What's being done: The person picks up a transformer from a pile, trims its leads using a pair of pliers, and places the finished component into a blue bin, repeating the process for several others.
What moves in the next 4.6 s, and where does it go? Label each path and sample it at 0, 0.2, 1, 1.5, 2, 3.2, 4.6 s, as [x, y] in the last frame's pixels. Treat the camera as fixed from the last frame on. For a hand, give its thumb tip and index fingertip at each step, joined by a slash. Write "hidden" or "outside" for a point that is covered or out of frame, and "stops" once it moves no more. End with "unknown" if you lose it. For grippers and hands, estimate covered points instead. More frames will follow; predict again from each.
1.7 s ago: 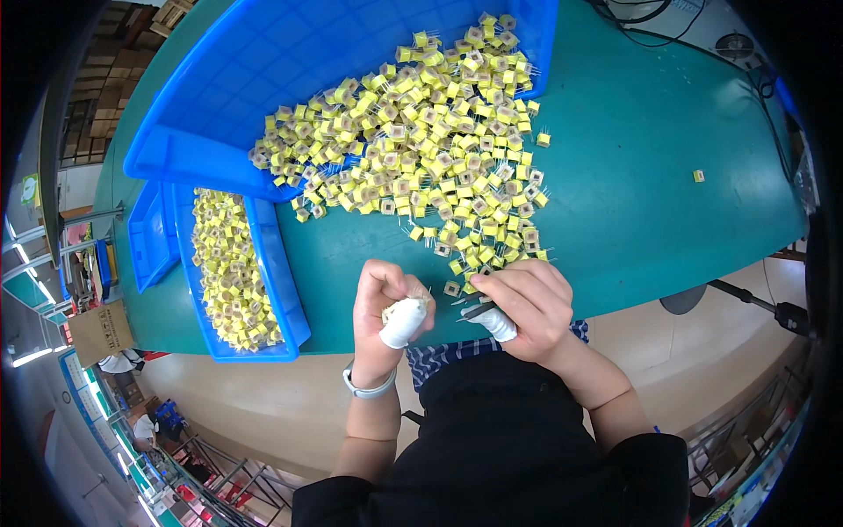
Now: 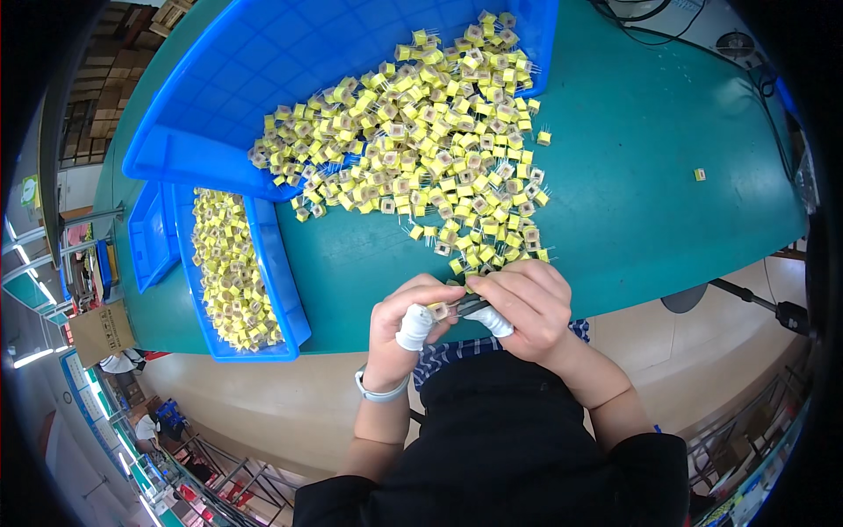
small yellow transformer: [439, 311] [442, 313] [397, 304] hidden hidden hidden hidden
small yellow transformer: [453, 283] [453, 283] [453, 283] [453, 283] [455, 293] [429, 312] [432, 318]
left hand: [444, 313]/[457, 291] [453, 321]/[460, 294] [379, 296]/[421, 295] [435, 295]/[429, 276] [450, 311]/[448, 283] [441, 321]/[426, 300] [416, 306]/[440, 296]

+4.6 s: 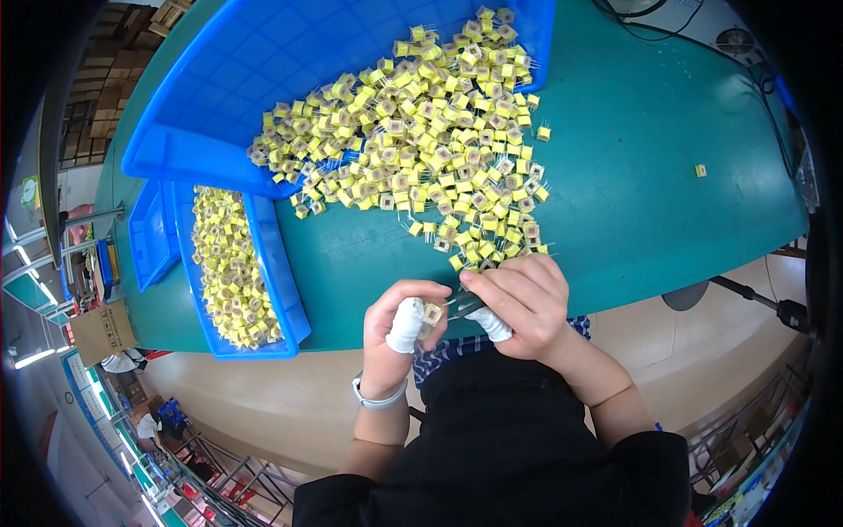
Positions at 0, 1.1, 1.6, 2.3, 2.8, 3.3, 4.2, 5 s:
small yellow transformer: [415, 228] [415, 228] [415, 228] [415, 228] [424, 253] [431, 275] [416, 288] [433, 301]
left hand: [416, 303]/[440, 293] [393, 291]/[431, 292] [400, 245]/[400, 240] [408, 268]/[402, 259] [414, 259]/[418, 244] [423, 288]/[425, 271] [433, 302]/[431, 286] [420, 310]/[416, 288]

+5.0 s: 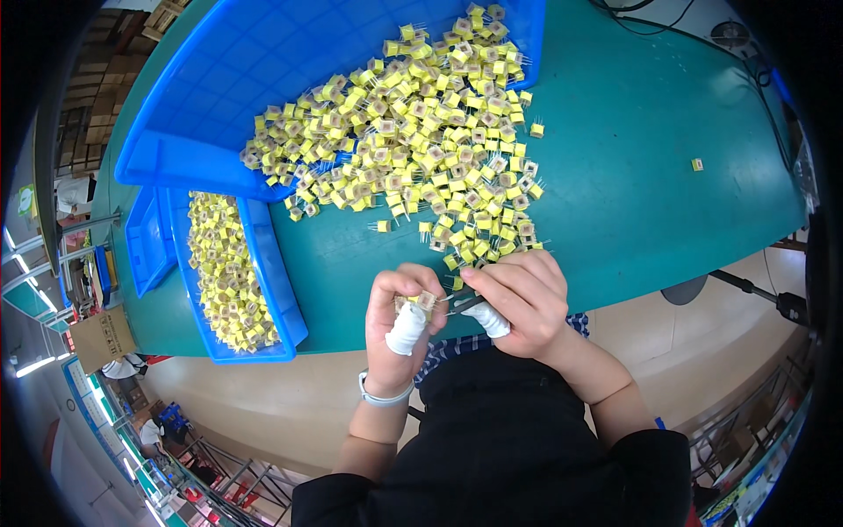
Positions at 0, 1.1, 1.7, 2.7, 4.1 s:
small yellow transformer: [427, 302] [436, 303] [436, 306] [436, 317] hidden
small yellow transformer: [383, 225] [383, 225] [383, 225] [383, 225] [377, 255]
left hand: [415, 311]/[410, 289] [432, 316]/[410, 305] [428, 317]/[412, 303] [409, 302]/[430, 303] [393, 255]/[392, 246]

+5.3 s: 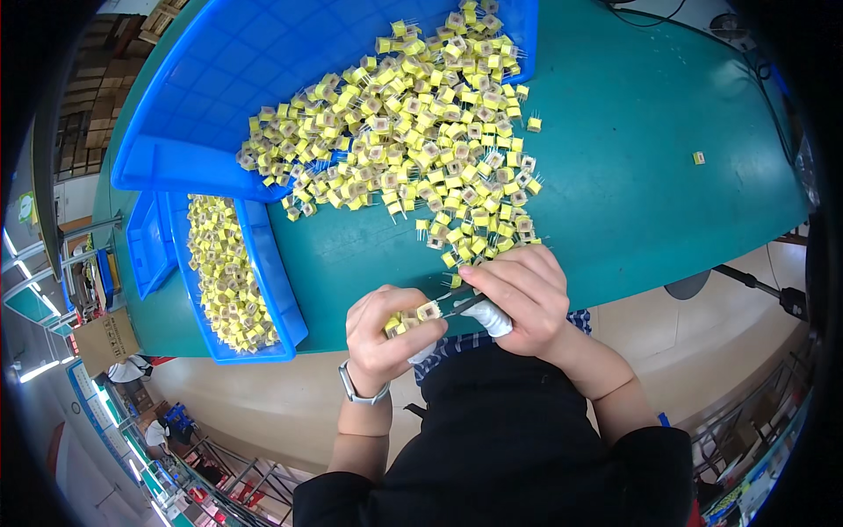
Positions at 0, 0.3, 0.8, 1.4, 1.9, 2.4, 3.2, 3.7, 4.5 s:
small dark metal pliers: [462, 299] [460, 301] [461, 298] [464, 299] [457, 301] [456, 297] [483, 287] [484, 288] [486, 281]
small yellow transformer: [428, 312] [433, 310] [441, 313] [413, 303] [426, 313] [424, 313] hidden hidden hidden
left hand: [441, 329]/[446, 319] [441, 327]/[450, 318] [460, 327]/[436, 315] [393, 303]/[406, 287] [406, 307]/[418, 299] [400, 309]/[420, 294] [242, 282]/[217, 272] [223, 287]/[201, 272] [219, 297]/[205, 282]
right hand: [470, 302]/[465, 268] [470, 302]/[463, 270] [471, 301]/[464, 272] [470, 299]/[465, 268] [472, 302]/[462, 275] [474, 299]/[462, 271] [470, 296]/[476, 262] [478, 294]/[480, 264] [484, 286]/[479, 259]

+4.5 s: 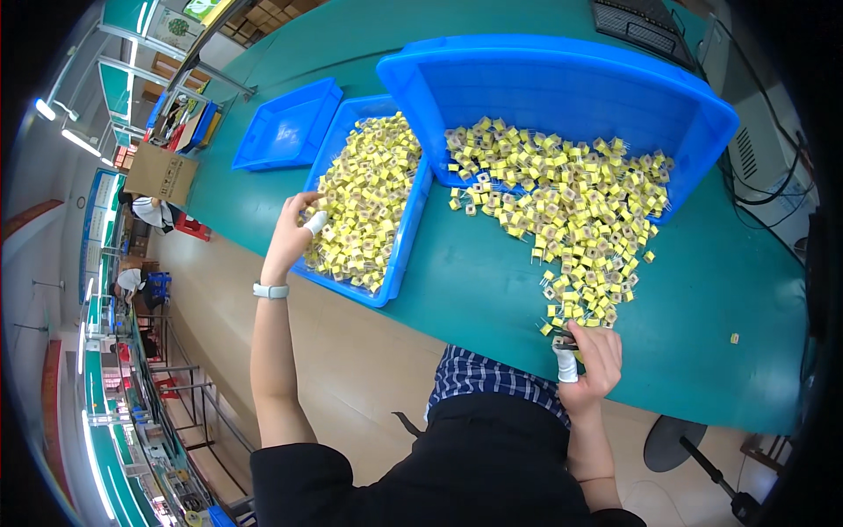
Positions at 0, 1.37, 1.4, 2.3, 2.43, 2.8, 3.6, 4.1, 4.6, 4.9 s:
small dark metal pliers: [565, 340] [566, 340] [566, 340] [574, 338] [576, 338] [577, 342] [546, 350] [526, 351] stops
small yellow transformer: hidden hidden hidden hidden hidden hidden [499, 327] [504, 341] [505, 344] [511, 347]
left hand: [325, 218]/[320, 198] [451, 245]/[441, 197] [461, 248]/[451, 196] [491, 279]/[503, 236] [500, 296]/[520, 256] [510, 305]/[518, 274] [508, 342]/[500, 318] [512, 361]/[501, 334] [512, 363]/[493, 338] [515, 363]/[502, 339]
right hand: [560, 343]/[571, 322] [563, 342]/[574, 322] [563, 342]/[574, 322] [569, 340]/[578, 319] [571, 340]/[580, 318] [572, 344]/[582, 321] [547, 355]/[556, 332] [538, 361]/[541, 336] stops

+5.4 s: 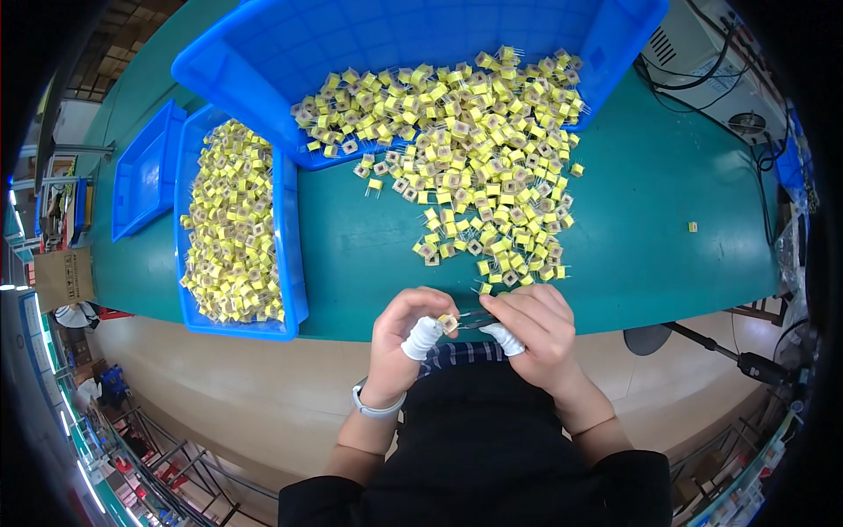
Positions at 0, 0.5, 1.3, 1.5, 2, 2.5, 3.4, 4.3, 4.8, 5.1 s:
small yellow transformer: [448, 323] [425, 302] [385, 273] [397, 279] [410, 278] hidden hidden hidden hidden hidden
small yellow transformer: [432, 260] [432, 260] [432, 277] [433, 279] [470, 277] stops
small yellow transformer: [428, 250] [428, 250] [413, 269] [415, 272] [424, 275] [453, 318] [446, 317] [455, 326] [367, 276] hidden
left hand: [441, 326]/[442, 302] [407, 312]/[422, 288] [431, 280]/[411, 259] [436, 285]/[412, 262] [432, 286]/[416, 262] [446, 325]/[442, 306] [472, 341]/[422, 334] [466, 344]/[441, 345] [386, 270]/[378, 252] [425, 263]/[413, 241]

